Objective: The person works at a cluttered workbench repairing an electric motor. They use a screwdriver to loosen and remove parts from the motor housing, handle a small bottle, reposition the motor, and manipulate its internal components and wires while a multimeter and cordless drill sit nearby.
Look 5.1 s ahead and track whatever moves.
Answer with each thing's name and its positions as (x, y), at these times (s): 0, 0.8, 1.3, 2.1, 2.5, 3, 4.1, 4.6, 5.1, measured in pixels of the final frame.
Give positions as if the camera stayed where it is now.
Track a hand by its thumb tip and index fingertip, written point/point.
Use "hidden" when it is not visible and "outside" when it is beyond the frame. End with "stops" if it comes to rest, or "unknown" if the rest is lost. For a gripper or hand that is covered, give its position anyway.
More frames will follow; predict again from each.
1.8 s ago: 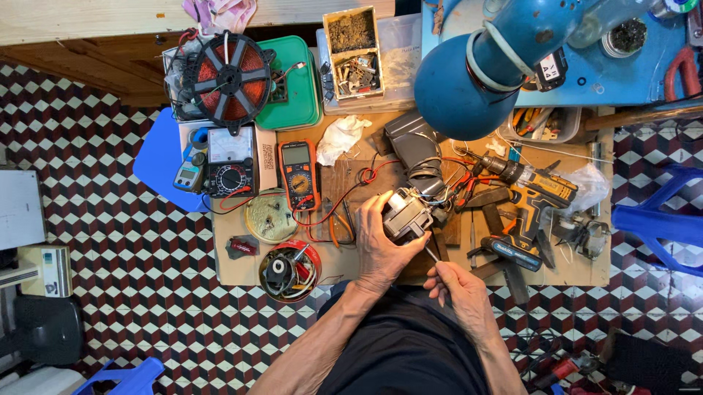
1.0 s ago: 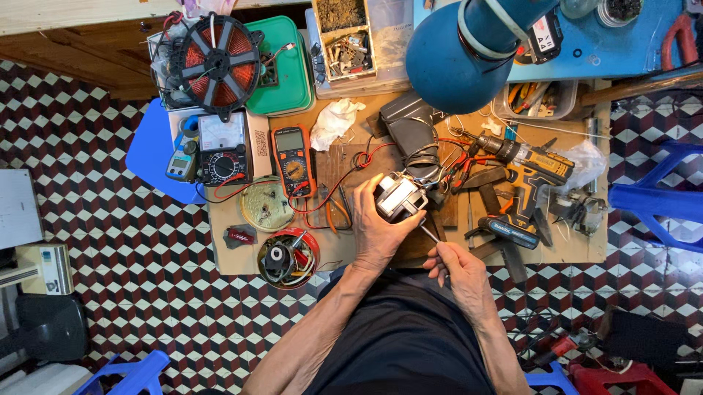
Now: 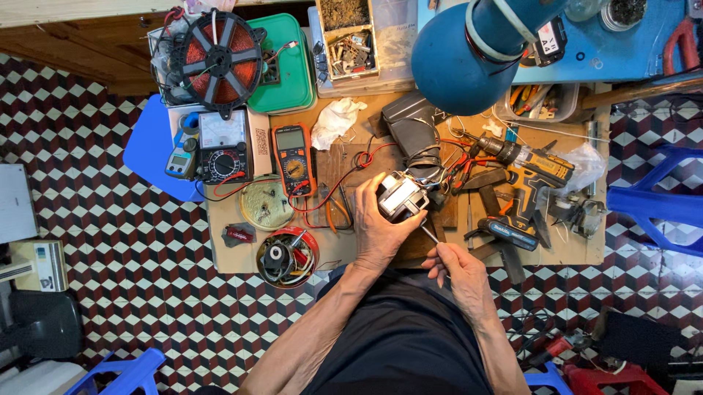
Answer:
metal electric motor with shaft and wires: (401, 197) (400, 197) (396, 197) (438, 210) (402, 205) (386, 216) (387, 208) stops
left hand: (423, 214)/(382, 174) (421, 214)/(380, 174) (406, 176)/(389, 178) (420, 208)/(453, 212) (402, 212)/(417, 211) (377, 216)/(393, 215) (355, 237)/(340, 215) (314, 268)/(307, 259) (239, 234)/(233, 231)
right hand: (444, 247)/(429, 254) (437, 249)/(428, 251) (421, 234)/(437, 196) (434, 230)/(445, 179) (381, 220)/(401, 178) (352, 211)/(371, 186) (533, 221)/(525, 207) (517, 189)/(553, 182) (480, 214)/(505, 198)

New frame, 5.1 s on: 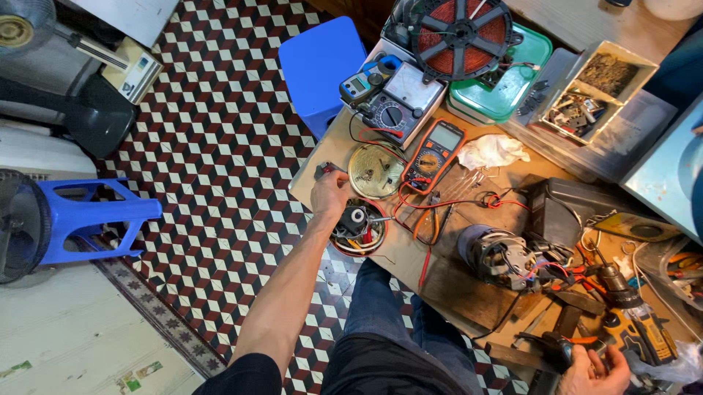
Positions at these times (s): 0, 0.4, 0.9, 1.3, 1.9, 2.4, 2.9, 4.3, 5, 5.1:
left hand: (353, 178)/(349, 172) (366, 177)/(365, 168) (388, 175)/(384, 171) (373, 160)/(373, 152) (379, 158)/(381, 157) (403, 183)/(403, 177) (485, 279)/(489, 271) (492, 259)/(502, 251) (382, 178)/(381, 167) (379, 176)/(379, 164)
right hand: (581, 331)/(619, 337) (491, 317)/(513, 314) (415, 277)/(425, 263) (416, 282)/(426, 269) (413, 287)/(423, 276) (436, 274)/(439, 265) (536, 316)/(537, 308) (537, 290)/(547, 289) (539, 287)/(547, 277) (541, 286)/(543, 279)

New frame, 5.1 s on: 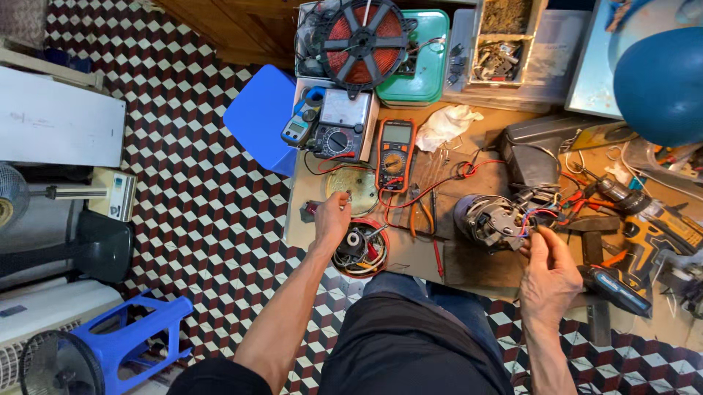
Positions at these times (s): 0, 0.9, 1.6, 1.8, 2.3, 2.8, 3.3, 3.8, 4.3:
left hand: (351, 199)/(347, 189) (369, 200)/(365, 194) (391, 209)/(387, 205) (455, 268)/(452, 259) (454, 196)/(455, 191) (477, 195)/(481, 187) (514, 198)/(520, 188) (498, 208)/(527, 202) (481, 216)/(488, 174)
right hand: (537, 236)/(536, 228) (480, 286)/(484, 281) (448, 273)/(446, 265) (464, 269)/(464, 255) (520, 265)/(517, 257) (507, 267)/(516, 259) (495, 261)/(506, 260) (635, 272)/(628, 272) (623, 234)/(656, 246)

